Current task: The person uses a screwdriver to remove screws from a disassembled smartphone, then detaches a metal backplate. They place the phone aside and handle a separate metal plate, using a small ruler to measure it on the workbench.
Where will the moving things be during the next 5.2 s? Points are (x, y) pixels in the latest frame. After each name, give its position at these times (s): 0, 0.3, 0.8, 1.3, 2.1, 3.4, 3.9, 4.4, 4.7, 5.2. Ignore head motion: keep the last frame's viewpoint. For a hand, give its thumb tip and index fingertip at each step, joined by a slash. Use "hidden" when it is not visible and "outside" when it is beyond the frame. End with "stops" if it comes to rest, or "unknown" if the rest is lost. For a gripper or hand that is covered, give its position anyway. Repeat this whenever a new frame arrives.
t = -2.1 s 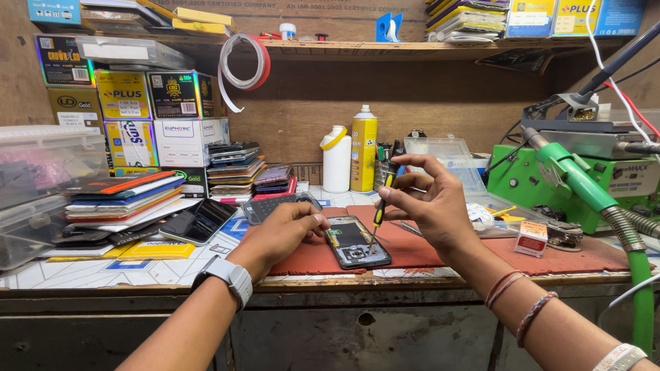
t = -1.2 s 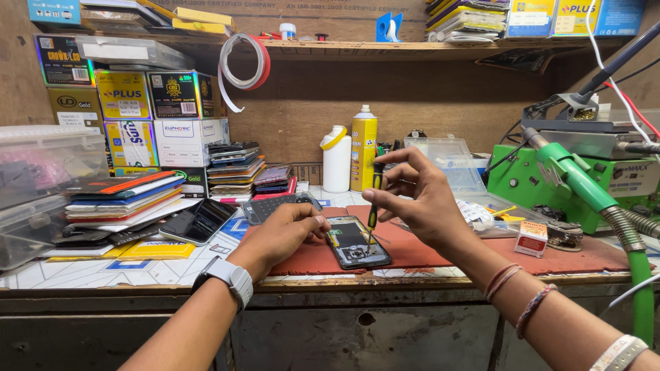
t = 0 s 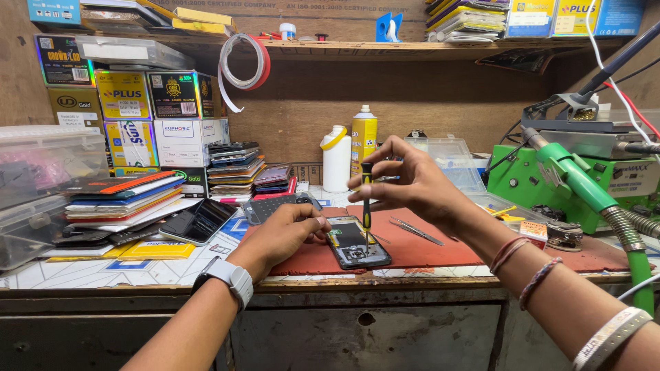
black and yellow screwdriver: (367, 204) (373, 206) (369, 206) (370, 206) (370, 207) (402, 225) (414, 223) (416, 221) (417, 221) (442, 212)
disassembled smartphone: (356, 242) (356, 242) (356, 242) (355, 243) (355, 243) (356, 217) (351, 201) (352, 201) (351, 201) (359, 207)
left hand: (323, 221)/(327, 231) (324, 221)/(327, 231) (320, 219)/(325, 228) (278, 196)/(295, 202) (283, 198)/(298, 206) (335, 199)/(330, 182) (328, 188)/(311, 169) (328, 188)/(313, 169) (327, 189)/(312, 164) (328, 193)/(325, 183)
right hand: (364, 191)/(372, 166) (366, 187)/(378, 166) (371, 194)/(378, 167) (365, 196)/(376, 167) (366, 197)/(376, 168) (382, 234)/(379, 216) (392, 239)/(384, 217) (393, 237)/(386, 216) (393, 233)/(386, 219) (416, 202)/(414, 212)

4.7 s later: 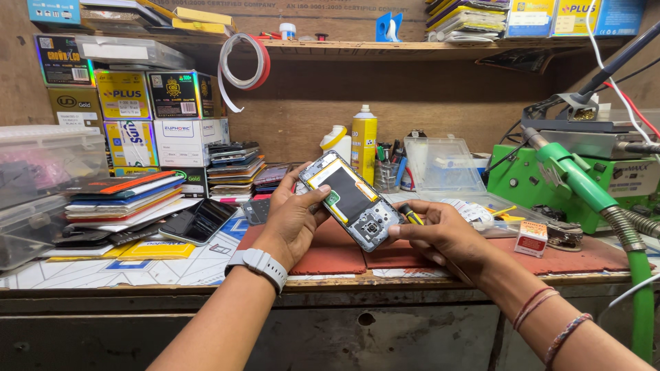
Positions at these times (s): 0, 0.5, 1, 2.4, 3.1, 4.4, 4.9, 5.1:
black and yellow screwdriver: (417, 221) (442, 212) (436, 213) (448, 213) (441, 211) (445, 217) (444, 214) (450, 250)
disassembled smartphone: (351, 201) (359, 207) (355, 207) (364, 206) (362, 198) (364, 199) (365, 207) (366, 228)
left hand: (327, 189)/(312, 164) (328, 193)/(325, 183) (324, 193)/(316, 181) (317, 178)/(339, 184) (310, 177)/(335, 185) (314, 181)/(337, 186) (333, 189)/(342, 195) (345, 204)/(352, 204)
right hand: (393, 233)/(386, 219) (416, 202)/(414, 212) (409, 215)/(405, 214) (419, 210)/(414, 209) (415, 202)/(415, 218) (421, 198)/(429, 213) (419, 196)/(419, 214) (414, 180)/(407, 204)

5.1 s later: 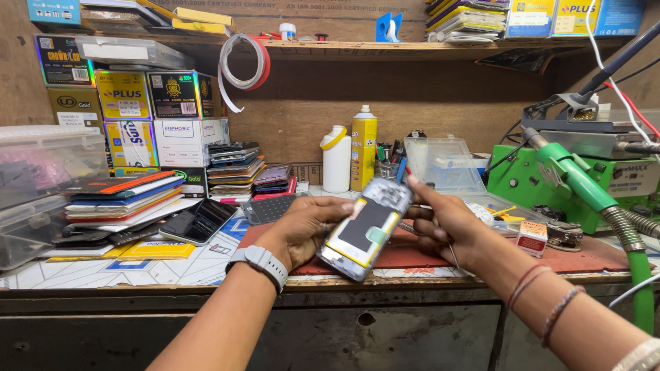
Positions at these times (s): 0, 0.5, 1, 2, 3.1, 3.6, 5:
black and yellow screwdriver: (451, 250) (397, 225) hidden hidden hidden hidden hidden
disassembled smartphone: (366, 228) (312, 200) (343, 210) (366, 205) (375, 204) (373, 210) (344, 236)
dark grey phone backplate: (268, 209) (268, 209) (268, 209) (322, 184) (303, 237) stops
left hand: (345, 204)/(352, 204) (307, 189)/(308, 191) (346, 200)/(337, 182) (309, 193)/(303, 177) (313, 208)/(313, 200) (318, 210)/(317, 193) (336, 197)/(333, 203)
right hand: (414, 180)/(407, 204) (403, 230)/(388, 210) (373, 200)/(368, 207) (389, 199)/(385, 198) (397, 197)/(402, 198) (394, 201)/(398, 201) (361, 229)/(361, 228)

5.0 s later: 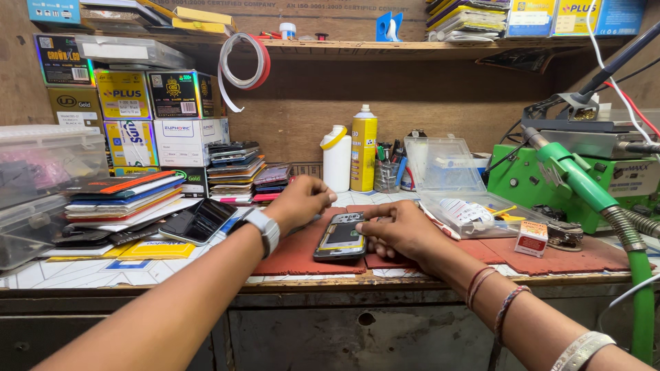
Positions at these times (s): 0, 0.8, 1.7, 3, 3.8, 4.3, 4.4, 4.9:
disassembled smartphone: (342, 236) (340, 242) (340, 242) (340, 242) (319, 238) (331, 249) stops
left hand: (334, 197)/(331, 203) (356, 214)/(353, 214) (363, 178)/(361, 184) (369, 218)/(343, 202) (330, 251)/(339, 226) (339, 256)/(355, 233) (340, 256)/(354, 234) (332, 224)/(339, 214)
right hand: (359, 229)/(360, 227) (404, 193)/(399, 183) (395, 193)/(388, 192) (396, 193)/(387, 196) (390, 197)/(388, 200) (382, 201)/(385, 214) (377, 206)/(381, 218) (399, 238)/(396, 238)

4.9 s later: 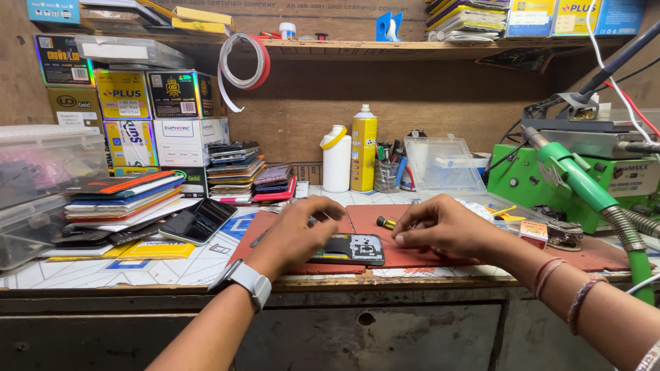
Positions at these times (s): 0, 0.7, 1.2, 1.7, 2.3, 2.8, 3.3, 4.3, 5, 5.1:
black and yellow screwdriver: (391, 224) (410, 232) (414, 209) (415, 204) (413, 208) (415, 209) (414, 208) (409, 212) stops
disassembled smartphone: (332, 249) (332, 249) (332, 249) (332, 249) (332, 249) (332, 249) (332, 249) (332, 249) (332, 249) (348, 252)
left hand: (335, 225)/(341, 215) (319, 214)/(330, 207) (319, 217)/(330, 213) (320, 218)/(331, 215) (320, 218)/(331, 217) (320, 217)/(331, 218) (322, 219)/(332, 221) (324, 217)/(333, 223) (335, 234)/(349, 231) (342, 246)/(363, 238)
right hand: (401, 239)/(398, 239) (411, 230)/(412, 223) (411, 211)/(405, 199) (422, 207)/(433, 161) (417, 212)/(424, 166) (420, 211)/(427, 166) (423, 202)/(438, 174) (415, 211)/(427, 179) stops

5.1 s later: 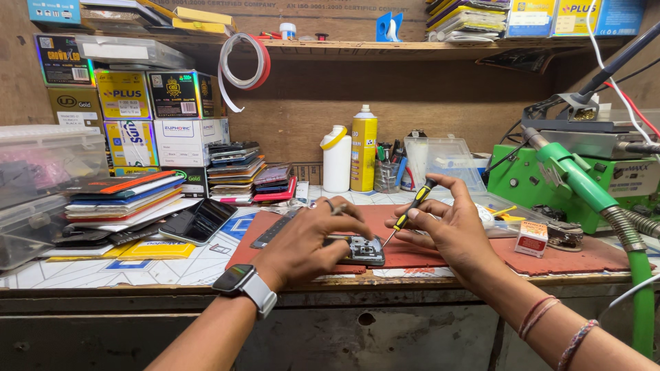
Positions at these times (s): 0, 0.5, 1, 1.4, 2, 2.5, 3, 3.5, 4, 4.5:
black and yellow screwdriver: (409, 210) (419, 208) (416, 203) (399, 200) (393, 203) (392, 204) (381, 205) stops
left hand: (342, 244)/(364, 237) (345, 256)/(378, 250) (335, 229)/(365, 227) (338, 244)/(362, 240) stops
right hand: (414, 211)/(426, 180) (424, 205)/(442, 179) (422, 201)/(439, 163) (401, 200)/(412, 153) (395, 205)/(400, 159) (394, 207)/(397, 161) (373, 201)/(372, 164) stops

